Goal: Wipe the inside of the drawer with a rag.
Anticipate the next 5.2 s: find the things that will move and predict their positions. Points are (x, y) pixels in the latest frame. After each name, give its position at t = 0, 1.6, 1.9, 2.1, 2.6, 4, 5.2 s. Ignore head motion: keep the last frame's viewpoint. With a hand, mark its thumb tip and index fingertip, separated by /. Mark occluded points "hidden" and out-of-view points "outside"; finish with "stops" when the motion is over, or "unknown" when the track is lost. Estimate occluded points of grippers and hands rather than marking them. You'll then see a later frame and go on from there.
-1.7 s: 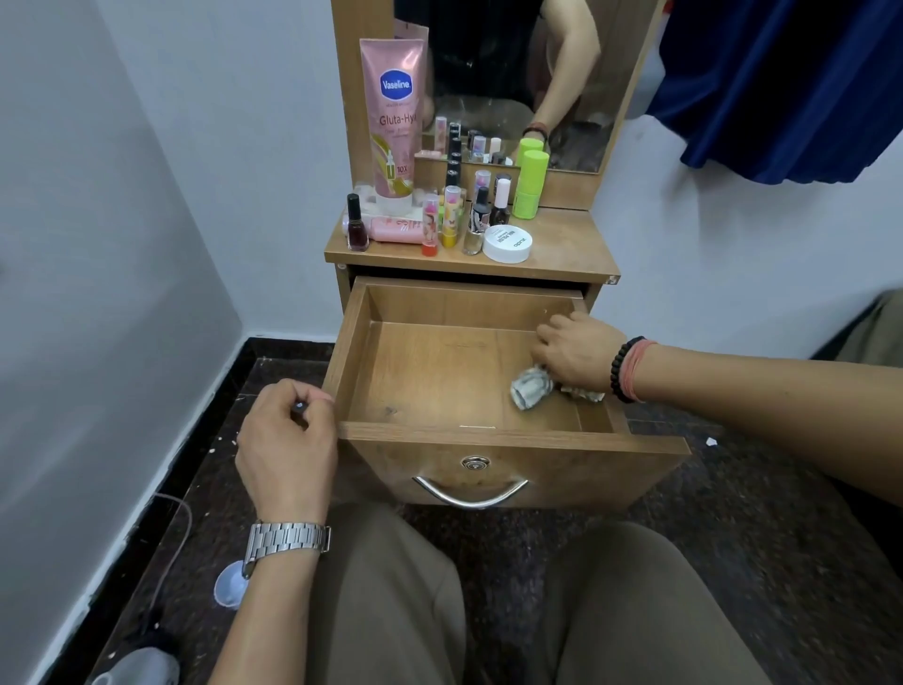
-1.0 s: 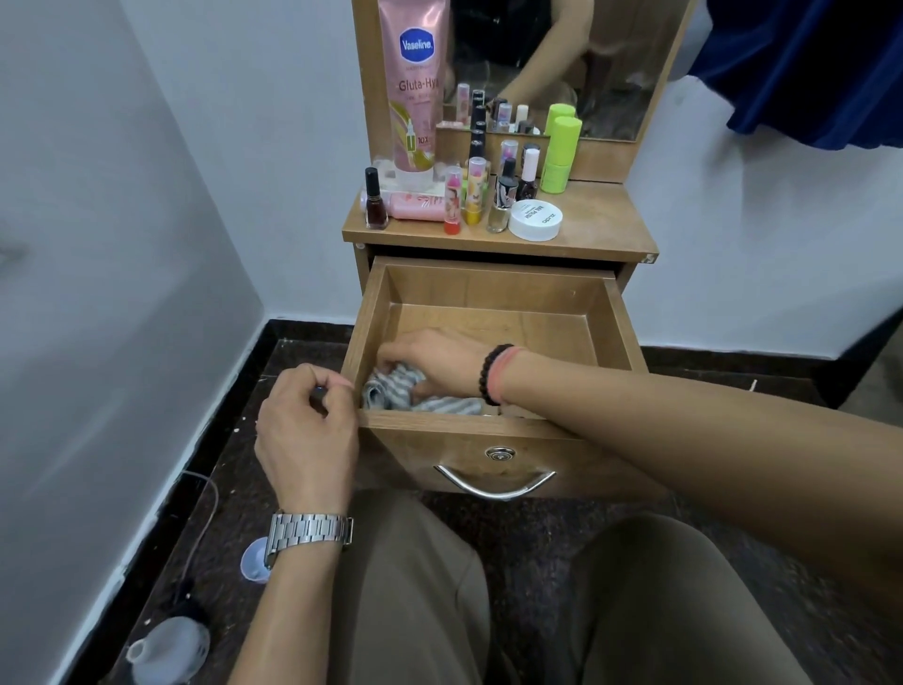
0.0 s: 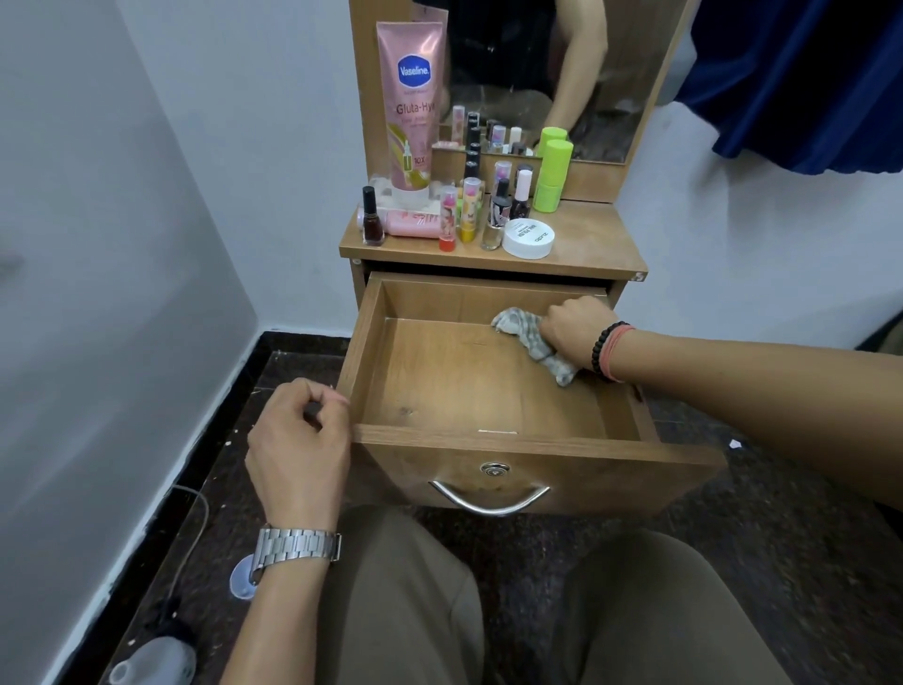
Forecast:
striped grey-white rag: (535, 342) (528, 313) (497, 307) (402, 311) (441, 306) (407, 361) (386, 410)
right hand: (553, 329)/(558, 330) (526, 310)/(530, 307) (480, 313)/(500, 304) (390, 318)/(395, 310) (416, 326)/(412, 329) (390, 346)/(399, 342) (401, 419)/(385, 418)

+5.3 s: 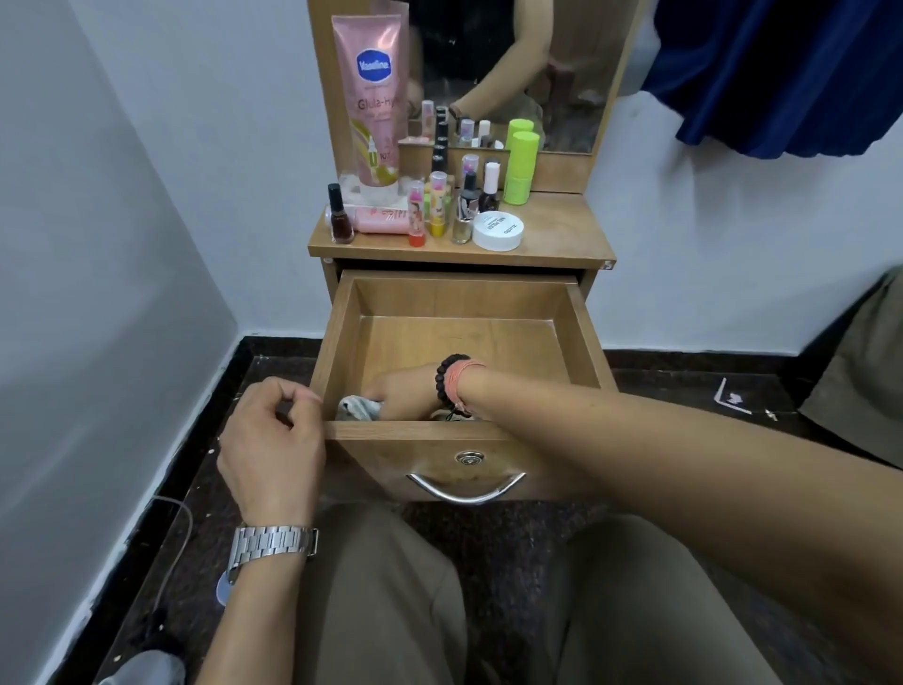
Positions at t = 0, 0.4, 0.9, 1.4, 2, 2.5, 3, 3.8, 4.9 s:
striped grey-white rag: (363, 408) (538, 407) (491, 409) (507, 370) (494, 330) (404, 333) (536, 318) (404, 323) (442, 348)
right hand: (396, 415)/(393, 429) (537, 417)/(549, 411) (534, 437)/(535, 437) (525, 387)/(492, 360) (465, 353)/(481, 315) (419, 354)/(390, 317) (527, 358)/(524, 347) (414, 362)/(399, 325) (442, 342)/(452, 342)

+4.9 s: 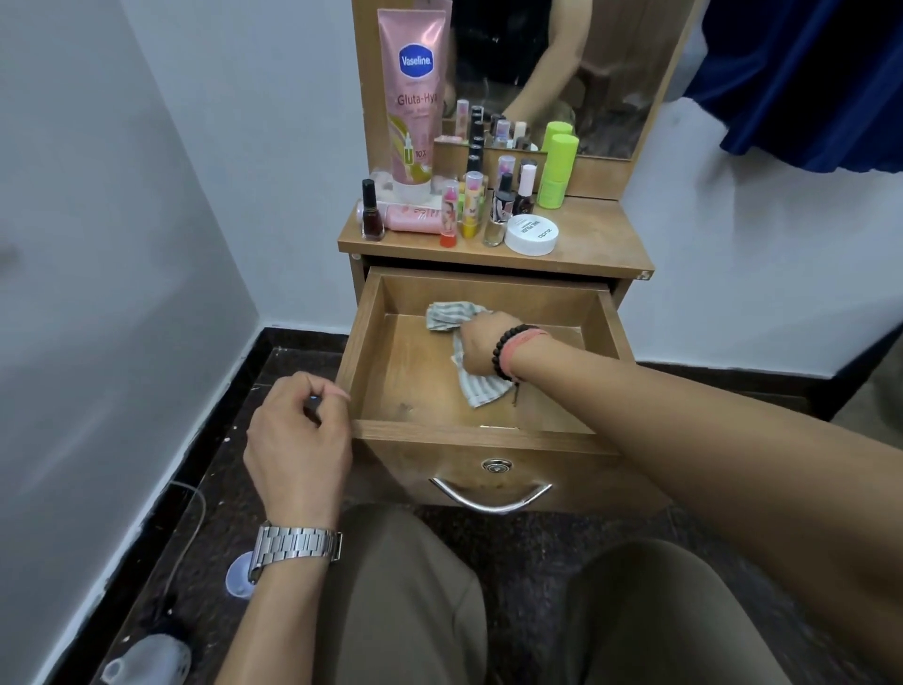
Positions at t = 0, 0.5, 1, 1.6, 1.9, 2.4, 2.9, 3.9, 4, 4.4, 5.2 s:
striped grey-white rag: (467, 353) (399, 391) (409, 408) (531, 340) (541, 333) (409, 317) (553, 338) (410, 392) (404, 390) (416, 374) (680, 457)
left hand: (323, 400)/(343, 401) (321, 401)/(342, 402) (324, 398)/(340, 403) (321, 403)/(341, 405) (323, 403)/(343, 405) (321, 399)/(339, 403) (323, 401)/(341, 403) (317, 403)/(336, 404) (318, 400)/(336, 401) (318, 398)/(339, 403) (669, 395)/(655, 410)
right hand: (468, 347)/(477, 347) (406, 384)/(379, 387) (376, 408)/(368, 419) (554, 361)/(556, 362) (536, 369)/(537, 339) (399, 355)/(404, 356) (568, 375)/(561, 352) (398, 367)/(381, 374) (399, 339)/(380, 346) (421, 365)/(436, 344) (731, 369)/(626, 390)

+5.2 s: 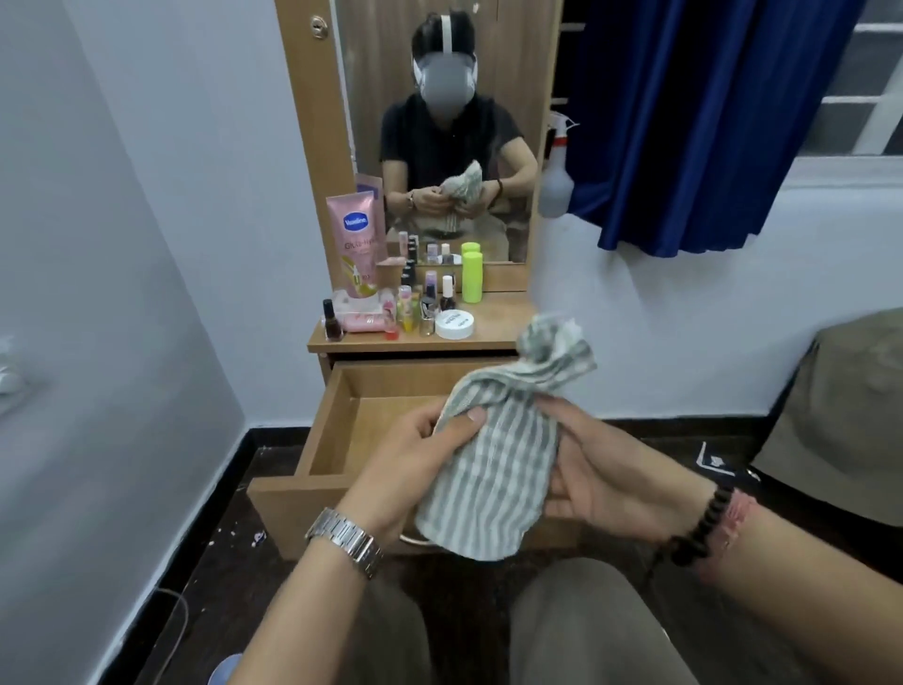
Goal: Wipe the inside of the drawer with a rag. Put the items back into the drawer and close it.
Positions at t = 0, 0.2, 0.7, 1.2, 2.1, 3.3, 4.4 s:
striped grey-white rag: (499, 449) (499, 480) (497, 459) (517, 437) (524, 287) (512, 312) (512, 312)
pink Vaseline lotion tube: (357, 250) (357, 250) (357, 250) (357, 250) (357, 250) (357, 250) (390, 237)
left hand: (489, 412)/(493, 426) (464, 415)/(485, 444) (469, 418)/(460, 410) (492, 408)/(478, 389) (484, 410)/(480, 398) (409, 281)/(414, 279) (372, 165)/(392, 160)
right hand: (524, 393)/(481, 417) (527, 444)/(501, 428) (541, 435)/(514, 422) (557, 409)/(551, 368) (536, 287)/(528, 288) (470, 439)/(460, 439) (472, 427)/(475, 392)

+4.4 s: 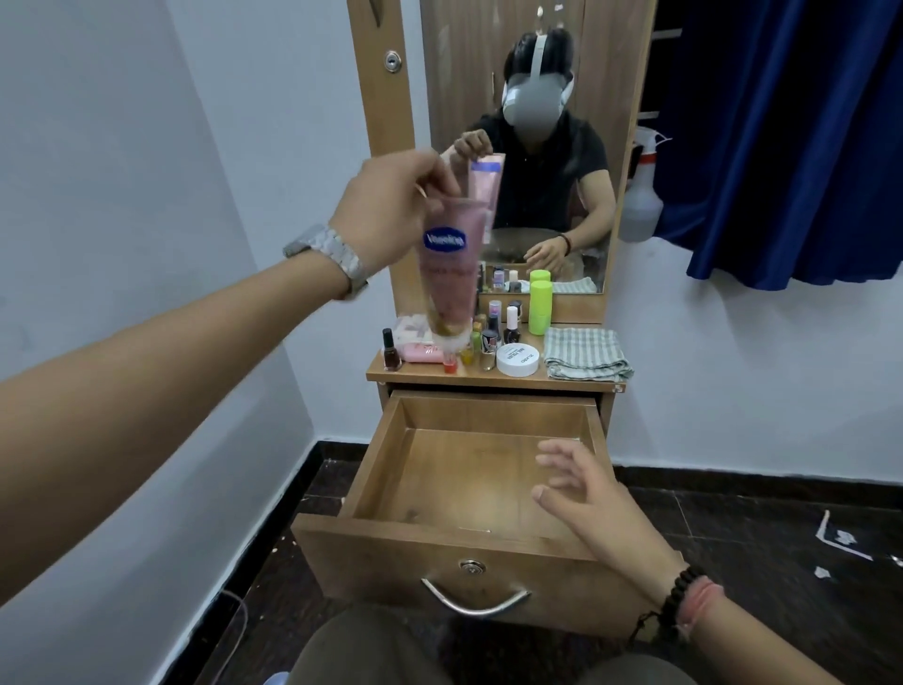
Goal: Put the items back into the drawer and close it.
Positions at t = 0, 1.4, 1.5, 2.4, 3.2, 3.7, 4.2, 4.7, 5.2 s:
pink Vaseline lotion tube: (450, 273) (562, 438) (561, 437) (560, 439) (568, 433) (640, 418) (729, 419) (708, 429) (694, 437)
clear plastic box of press-on nails: (415, 333) (421, 334) (421, 335) (418, 329) (311, 308) (398, 405) (525, 476) (551, 469) (552, 459)
left hand: (432, 200)/(454, 194) (461, 325)/(427, 319) (460, 325)/(427, 324) (430, 333)/(389, 326) (286, 299)/(292, 298) (369, 382)/(386, 395) (504, 464)/(496, 459) (534, 497)/(516, 439) (536, 487)/(519, 444)
right hand: (529, 488)/(535, 447) (525, 481)/(544, 452) (524, 480)/(543, 449) (526, 484)/(540, 452) (532, 479)/(542, 453) (589, 445)/(594, 426) (662, 453)/(661, 426) (651, 466)/(656, 433) (641, 476)/(650, 445)

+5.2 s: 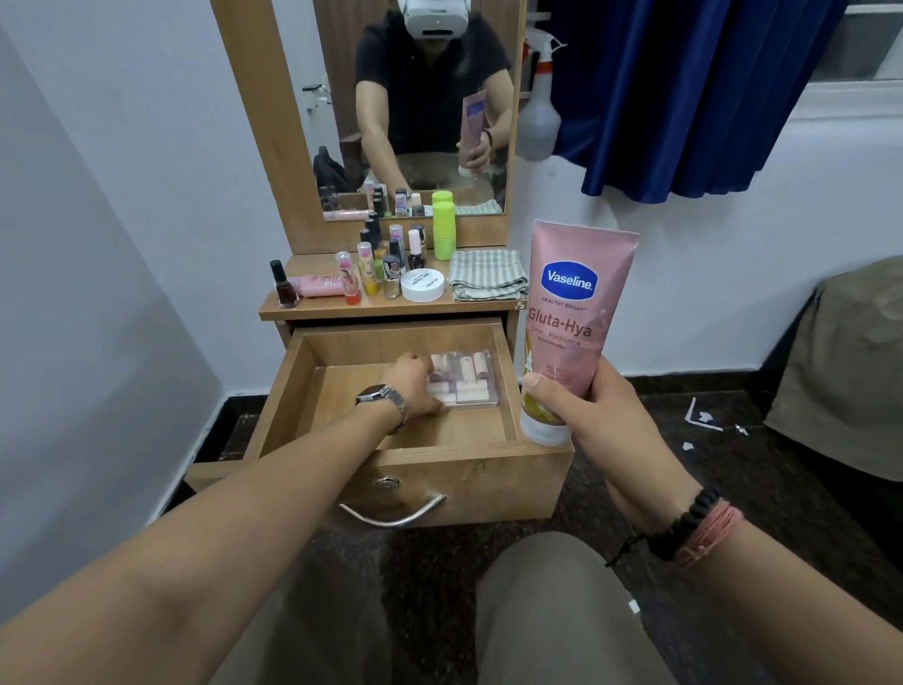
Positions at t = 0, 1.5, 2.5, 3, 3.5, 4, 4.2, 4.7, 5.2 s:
pink Vaseline lotion tube: (567, 328) (325, 396) (304, 405) stops
round white jar: (422, 284) (422, 284) (422, 284) (417, 284) (435, 331) (451, 405) (461, 426) (479, 430) (467, 428)
left hand: (447, 406)/(430, 369) (351, 414)/(339, 387) (371, 356)/(364, 331) (349, 364)/(348, 357) (393, 345)/(392, 335) (439, 411)/(434, 400) (447, 415)/(438, 398) (454, 409)/(459, 391) (319, 279)/(327, 269)
right hand: (527, 374)/(536, 345) (474, 492)/(467, 424) (416, 317)/(435, 270) (407, 295)/(436, 249) (419, 356)/(440, 284) (468, 352)/(494, 270) (479, 350)/(504, 268) (491, 360)/(473, 334) (468, 427)/(469, 413)

